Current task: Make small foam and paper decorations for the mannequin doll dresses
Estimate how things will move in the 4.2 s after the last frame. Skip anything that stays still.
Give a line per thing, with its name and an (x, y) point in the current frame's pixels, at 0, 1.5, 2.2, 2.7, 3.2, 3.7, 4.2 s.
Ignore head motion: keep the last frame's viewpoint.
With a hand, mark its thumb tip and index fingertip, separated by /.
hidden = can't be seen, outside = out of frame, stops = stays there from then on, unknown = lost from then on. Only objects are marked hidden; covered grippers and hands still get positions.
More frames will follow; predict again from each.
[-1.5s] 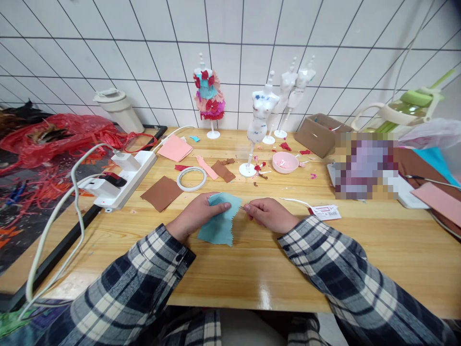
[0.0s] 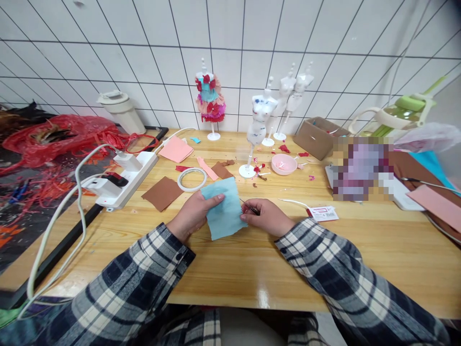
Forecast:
light blue crepe paper piece: (224, 210) (219, 218) (221, 208) (224, 202) (221, 202) (224, 204) (226, 208)
black-handled thread snips: (250, 207) (259, 187) (258, 193) stops
left hand: (227, 196)/(229, 192) (219, 205)/(217, 189) (214, 239)/(216, 241) (217, 228)/(221, 226) stops
right hand: (240, 219)/(243, 217) (259, 190)/(257, 184) (221, 234)/(225, 236) (230, 224)/(228, 227) stops

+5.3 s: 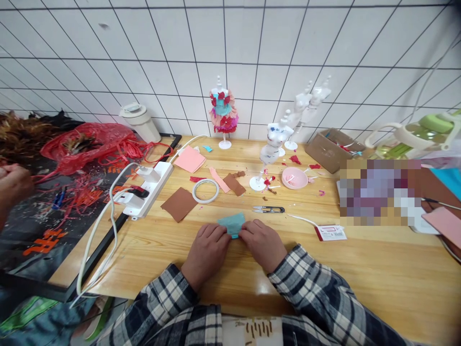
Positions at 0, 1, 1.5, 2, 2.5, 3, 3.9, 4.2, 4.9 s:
light blue crepe paper piece: (233, 225) (234, 234) (234, 235) (239, 241) (241, 233) (243, 226) (237, 237) (235, 237) (243, 211)
left hand: (228, 240)/(230, 241) (227, 240)/(230, 239) (226, 237)/(228, 237) (227, 239)/(231, 238) (228, 242)/(233, 243) (240, 233)/(242, 222) (241, 230)/(244, 231) (244, 227)/(246, 228) (240, 211)/(242, 212)
right hand: (245, 236)/(243, 240) (245, 237)/(241, 239) (244, 235)/(244, 239) (233, 245)/(231, 232) (238, 241)/(236, 243) (243, 226)/(242, 228) (244, 232)/(243, 226) (251, 227)/(250, 228) (295, 206)/(291, 202)

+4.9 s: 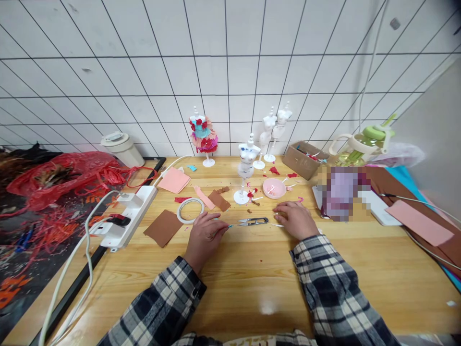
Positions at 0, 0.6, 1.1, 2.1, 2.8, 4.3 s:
light blue crepe paper piece: (228, 228) (224, 244) (225, 248) (223, 238) (238, 240) (221, 241)
left hand: (225, 227)/(228, 228) (230, 228)/(228, 230) (231, 230)/(230, 233) (228, 227)/(229, 226) (233, 242)/(237, 245) (230, 239)/(231, 242)
right hand: (278, 215)/(275, 212) (239, 228)/(240, 230) (231, 229)/(234, 232) (231, 234)/(233, 230) (240, 236)/(239, 237) (235, 241)/(227, 238)

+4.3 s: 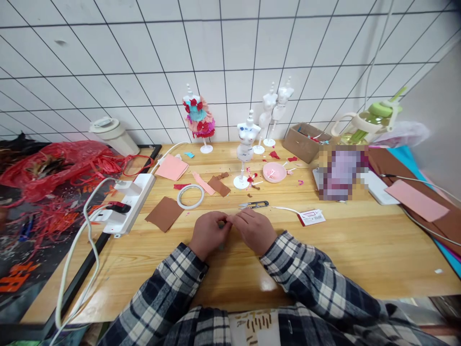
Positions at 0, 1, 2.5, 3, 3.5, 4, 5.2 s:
light blue crepe paper piece: (222, 224) (218, 238) (233, 229) (230, 225) (231, 235) (235, 228) (226, 223)
left hand: (231, 222)/(232, 225) (231, 225)/(233, 224) (233, 225)/(231, 223) (222, 217)/(222, 219) (228, 226)/(228, 223) (238, 242)/(235, 235) (231, 226)/(231, 225)
right hand: (235, 223)/(227, 221) (230, 226)/(231, 223) (239, 212)/(235, 204) (238, 215)/(236, 216) (236, 219)/(234, 219) (241, 210)/(238, 212) (235, 229)/(234, 224)

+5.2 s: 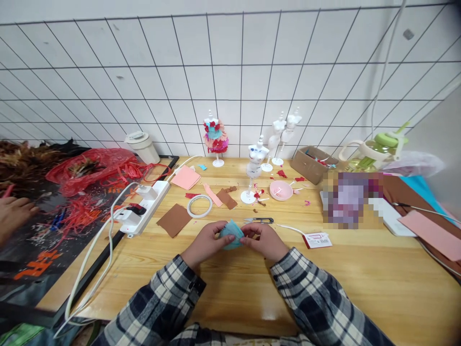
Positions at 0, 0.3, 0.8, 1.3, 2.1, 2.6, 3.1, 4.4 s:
light blue crepe paper piece: (232, 235) (239, 230) (272, 200) (245, 196) (229, 218) (228, 228) (227, 233) (234, 226)
white mini mannequin with blue dots: (254, 167) (254, 167) (255, 164) (238, 227) (229, 243) (230, 252) (230, 258) (230, 251)
left hand: (236, 238)/(236, 237) (241, 224)/(240, 222) (262, 168)/(256, 155) (245, 234)/(247, 212) (239, 239)/(239, 229) (238, 254)/(236, 234) (238, 255)/(237, 253) (238, 252)/(236, 235)
right hand: (239, 241)/(239, 236) (245, 243)/(247, 239) (273, 214)/(270, 207) (250, 214)/(249, 211) (234, 234)/(237, 235) (232, 244)/(236, 246) (234, 243)/(238, 239) (254, 228)/(264, 213)

